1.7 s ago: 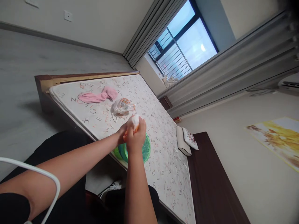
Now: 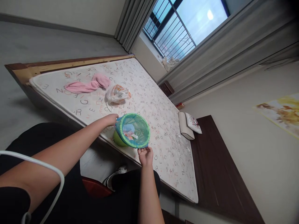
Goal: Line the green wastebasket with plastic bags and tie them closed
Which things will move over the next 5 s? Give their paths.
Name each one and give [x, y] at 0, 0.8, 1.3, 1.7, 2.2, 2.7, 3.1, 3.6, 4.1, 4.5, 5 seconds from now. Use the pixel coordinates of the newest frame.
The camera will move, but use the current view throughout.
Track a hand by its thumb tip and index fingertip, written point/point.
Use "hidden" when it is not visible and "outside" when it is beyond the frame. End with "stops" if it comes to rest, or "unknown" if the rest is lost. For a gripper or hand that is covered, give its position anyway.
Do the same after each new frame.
green mesh wastebasket: [130, 133] [128, 137] [126, 139] [124, 139] [102, 124] stops
blue drawstring trash bag: [134, 131] [130, 137] [130, 140] [131, 139] [130, 135] [130, 129] [126, 123] [131, 128] [133, 133] [133, 132] [132, 129]
left hand: [117, 124]/[118, 122] [111, 129]/[113, 124] [116, 132]/[116, 130] [112, 123]/[115, 120] [123, 117]/[126, 113] [129, 132]/[134, 127] [131, 138]/[134, 133] [127, 142]/[129, 138] [128, 137]/[132, 138] [129, 127]/[134, 119] [122, 107]/[118, 111]
right hand: [147, 146]/[147, 145] [143, 145]/[144, 145] [139, 151]/[141, 148] [139, 149]/[141, 146] [143, 146]/[143, 147] [132, 141]/[136, 145] [134, 139]/[134, 139] [147, 140]/[149, 140] [150, 135]/[149, 136] [162, 135]/[159, 138] [181, 134]/[176, 134]

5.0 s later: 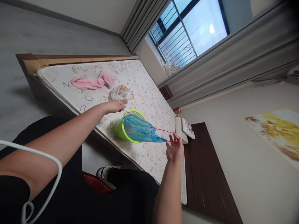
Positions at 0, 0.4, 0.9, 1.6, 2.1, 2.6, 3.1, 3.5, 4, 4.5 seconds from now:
blue drawstring trash bag: [140, 129] [140, 129] [136, 131] [135, 132] [136, 137] [134, 137] [133, 138] [133, 138] [136, 134] [135, 130]
left hand: [128, 108]/[124, 111] [126, 116]/[124, 117] [138, 116]/[134, 117] [140, 102]/[135, 109] [151, 129]/[153, 122] [149, 138]/[153, 126] [148, 138]/[152, 130] [150, 137]/[152, 133] [143, 128]/[145, 126] [147, 114]/[145, 116]
right hand: [181, 138]/[176, 137] [185, 138]/[182, 132] [146, 125]/[152, 117] [166, 128]/[160, 126] [178, 133]/[174, 122] [178, 135]/[170, 127] [174, 133]/[169, 123] [173, 133]/[167, 120] [174, 131]/[170, 124] unknown

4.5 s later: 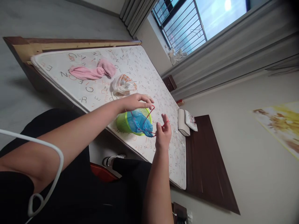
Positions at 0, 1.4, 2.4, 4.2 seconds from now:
blue drawstring trash bag: [139, 123] [138, 120] [137, 121] [143, 133]
left hand: [153, 105]/[151, 107] [154, 128]/[155, 127] [157, 136]/[150, 136] [152, 123]/[150, 125]

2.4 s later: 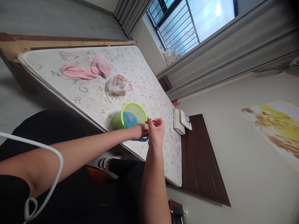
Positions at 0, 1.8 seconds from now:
blue drawstring trash bag: [133, 122] [138, 133]
left hand: [152, 136]/[146, 136] [147, 123]/[146, 125]
right hand: [149, 117]/[155, 121] [152, 128]/[144, 129]

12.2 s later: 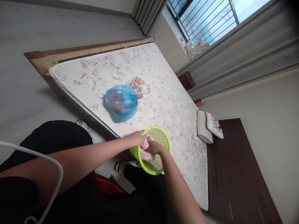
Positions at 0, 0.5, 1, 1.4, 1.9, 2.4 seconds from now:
green mesh wastebasket: [152, 152] [148, 151] [147, 154] [145, 157] stops
pink towel: hidden [136, 55] [110, 72] stops
white and orange plastic shopping bag: [139, 87] [139, 87] [137, 87] [157, 97] [157, 134] [152, 133]

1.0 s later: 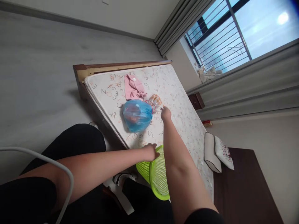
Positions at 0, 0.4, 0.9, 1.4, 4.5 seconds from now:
white and orange plastic shopping bag: [154, 103] [177, 118] [173, 154] [167, 152] [179, 130]
right hand: [162, 109]/[162, 107] [190, 138]/[187, 133] [182, 158]/[181, 148] [174, 160]/[177, 146] [183, 143]/[187, 134]

